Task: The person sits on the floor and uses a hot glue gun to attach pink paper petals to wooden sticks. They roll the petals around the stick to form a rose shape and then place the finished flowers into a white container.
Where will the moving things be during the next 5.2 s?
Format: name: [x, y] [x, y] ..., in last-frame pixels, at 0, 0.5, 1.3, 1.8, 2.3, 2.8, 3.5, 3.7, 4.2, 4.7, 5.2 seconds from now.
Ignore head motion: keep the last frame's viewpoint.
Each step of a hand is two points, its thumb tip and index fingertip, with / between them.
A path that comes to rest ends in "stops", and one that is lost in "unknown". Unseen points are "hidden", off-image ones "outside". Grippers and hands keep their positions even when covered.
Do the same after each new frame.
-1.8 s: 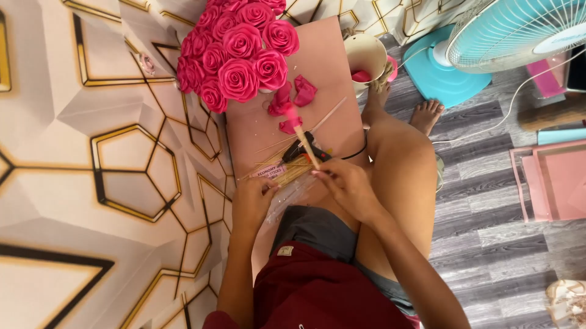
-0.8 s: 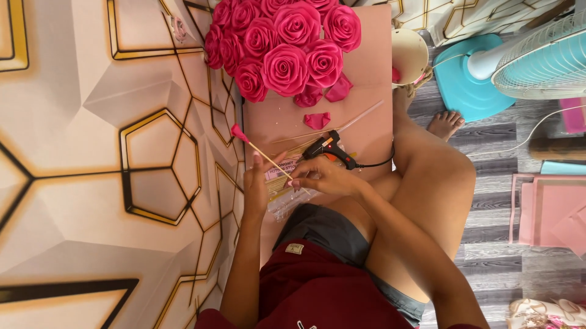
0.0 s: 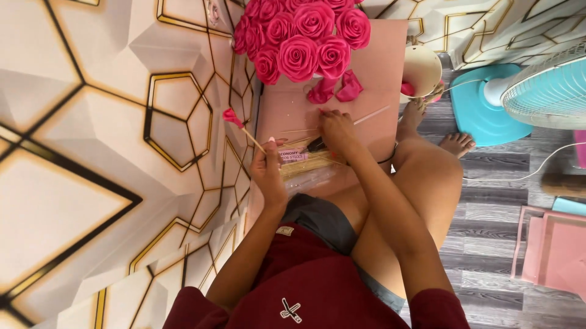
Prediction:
wooden stick with pink rosebud: [246, 133] [304, 122] [247, 105] [243, 106] [294, 117] [309, 118] [308, 120] [309, 119] [302, 119] [291, 113] [282, 110]
pink petal: [323, 113] [343, 124] [295, 113] [288, 121] [323, 134] [334, 139] [334, 140] [334, 140] [329, 138] [325, 132] [317, 126]
black hot glue gun: [319, 144] [319, 144] [332, 141] [351, 127] [371, 119] [377, 115] [377, 115] [378, 115] [378, 115] [376, 115] [372, 118]
left hand: [272, 141]/[284, 142] [340, 143]/[334, 140] [291, 125]/[287, 123] [277, 126]/[278, 127] [316, 138]/[315, 135] [326, 141]/[324, 137] [326, 141]/[325, 138] [326, 141]/[325, 138] [320, 140]/[319, 136] [316, 135]/[316, 134] [309, 130]/[309, 131]
right hand: [321, 128]/[319, 119] [347, 124]/[355, 101] [331, 154]/[349, 143] [347, 140]/[366, 131] [366, 131]/[383, 124] [372, 128]/[393, 119] [373, 128]/[395, 118] [373, 128]/[396, 118] [373, 127]/[395, 117] [371, 130]/[393, 120] [367, 132]/[389, 121]

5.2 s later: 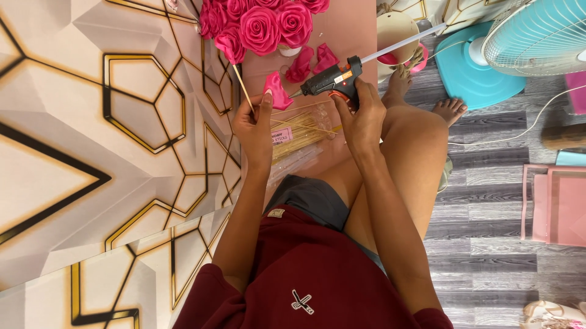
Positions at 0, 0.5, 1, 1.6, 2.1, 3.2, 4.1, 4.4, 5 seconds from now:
wooden stick with pink rosebud: [240, 79] [233, 77] [232, 75] [233, 75] [237, 73] [223, 81] [219, 86] [244, 90] [244, 90]
pink petal: [277, 91] [274, 90] [270, 91] [271, 91] [274, 92] [263, 98] [263, 97] [282, 98] [286, 99]
black hot glue gun: [335, 80] [333, 81] [328, 83] [323, 83] [329, 81] [323, 92] [298, 103] [272, 101] [272, 101]
left hand: [269, 96]/[271, 98] [265, 95]/[270, 99] [258, 94]/[263, 101] [258, 94]/[262, 101] [262, 94]/[264, 102] [250, 100]/[252, 106] [251, 103]/[255, 103] [270, 107]/[272, 101] [281, 110]/[281, 106]
right hand: [334, 95]/[353, 80] [334, 97]/[353, 81] [330, 98]/[349, 84] [328, 99]/[345, 85] [333, 96]/[351, 81] [325, 105]/[341, 101] [322, 106]/[333, 98] [284, 128]/[283, 107] [282, 116]/[288, 113]

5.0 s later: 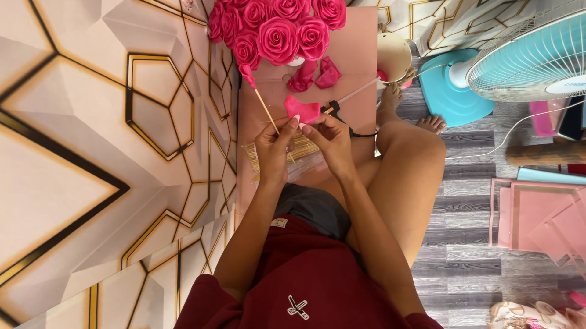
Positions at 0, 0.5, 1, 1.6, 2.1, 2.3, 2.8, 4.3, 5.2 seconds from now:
wooden stick with pink rosebud: [261, 99] [273, 104] [269, 91] [304, 81] [347, 125] [355, 142] [357, 166] [362, 197] [372, 172]
pink petal: [302, 110] [305, 108] [320, 102] [360, 125] [372, 164] [370, 168] [365, 193] [366, 217] [401, 183]
left hand: [298, 120]/[296, 116] [305, 123]/[303, 120] [285, 116]/[286, 101] [297, 93]/[315, 82] [330, 140]/[357, 129] [354, 167]/[365, 145] [358, 184]/[369, 172] [361, 195]/[361, 193] [384, 187]/[361, 168]
right hand: [298, 127]/[303, 124] [315, 119]/[315, 115] [329, 116]/[328, 112] [375, 135]/[377, 134] [390, 180]/[401, 178] [390, 187]/[398, 186] [391, 211]/[394, 208] [388, 239]/[394, 230] [427, 191]/[438, 182]

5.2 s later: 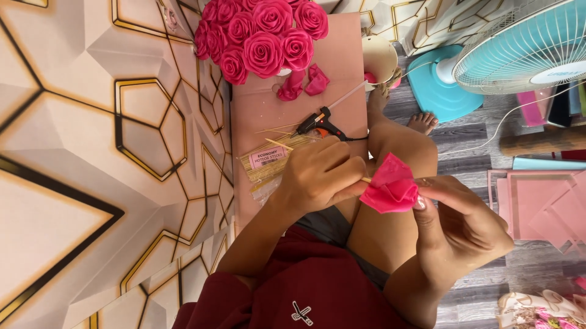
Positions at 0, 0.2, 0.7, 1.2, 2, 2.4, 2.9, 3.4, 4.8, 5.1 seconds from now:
wooden stick with pink rosebud: [359, 177] [358, 186] [356, 202] [362, 203] [368, 200] [370, 202] [372, 213] [379, 231] [400, 252] [390, 227]
pink petal: [389, 186] [392, 205] [387, 236] [392, 237] [395, 241] [396, 242] [394, 256] [401, 269] [414, 283] [413, 254]
left hand: [371, 192]/[349, 174] [369, 205]/[353, 180] [368, 232]/[358, 192] [375, 233]/[360, 194] [382, 225]/[362, 197] [383, 222]/[365, 197] [376, 230]/[366, 211] [378, 246]/[387, 237] [396, 271]/[387, 257] [398, 243]/[384, 231]
right hand: [415, 192]/[424, 182] [424, 210]/[430, 204] [444, 234]/[445, 213] [439, 238]/[399, 209] [458, 226]/[404, 222] [460, 236]/[404, 221] [456, 260]/[406, 245] [405, 265]/[406, 256] [459, 298]/[442, 322] [480, 282]/[514, 258]

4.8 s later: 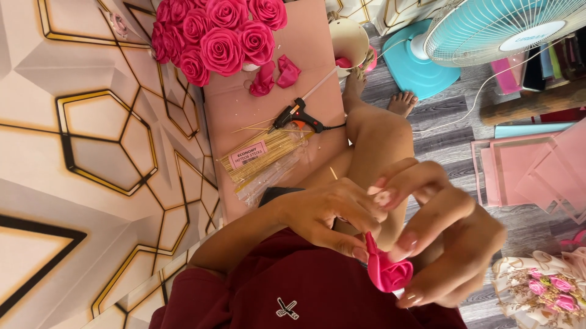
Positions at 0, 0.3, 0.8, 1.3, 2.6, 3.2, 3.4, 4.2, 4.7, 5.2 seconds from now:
wooden stick with pink rosebud: [371, 239] [358, 215] [362, 202] [361, 202] [353, 184] [340, 174] [341, 166] [338, 160] [319, 80] outside
pink petal: [386, 269] [382, 240] [384, 222] [388, 220] hidden hidden hidden hidden hidden hidden
left hand: [367, 260]/[361, 245] [364, 231]/[355, 220] [364, 218]/[357, 198] [366, 226]/[356, 190] [352, 190]/[348, 170] [341, 164]/[330, 163] [330, 181]/[339, 157] [331, 171]/[335, 158] [290, 115]/[271, 85] [283, 192]/[280, 205]
right hand: [418, 283]/[406, 308] [447, 260]/[475, 234] [352, 233]/[385, 195] [354, 211]/[384, 198] [347, 180]/[349, 181] [325, 163]/[330, 165] [315, 166]/[327, 143] [319, 164]/[327, 158] [304, 82]/[313, 81] [320, 5]/outside

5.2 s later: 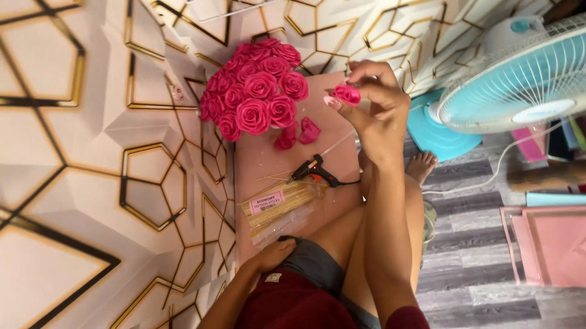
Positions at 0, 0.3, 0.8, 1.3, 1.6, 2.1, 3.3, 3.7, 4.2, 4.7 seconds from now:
wooden stick with pink rosebud: [346, 95] [331, 113] [326, 128] [329, 139] [327, 141] [332, 144] [320, 133] [327, 129] [335, 132] [335, 133]
right hand: [326, 98]/[335, 90] [314, 116]/[324, 113] [311, 131]/[318, 130] [312, 144]/[320, 138] [310, 152]/[319, 145] [345, 117]/[320, 113] [308, 134]/[302, 145] [322, 135]/[307, 128] [333, 133]/[311, 131] [342, 140]/[318, 136]

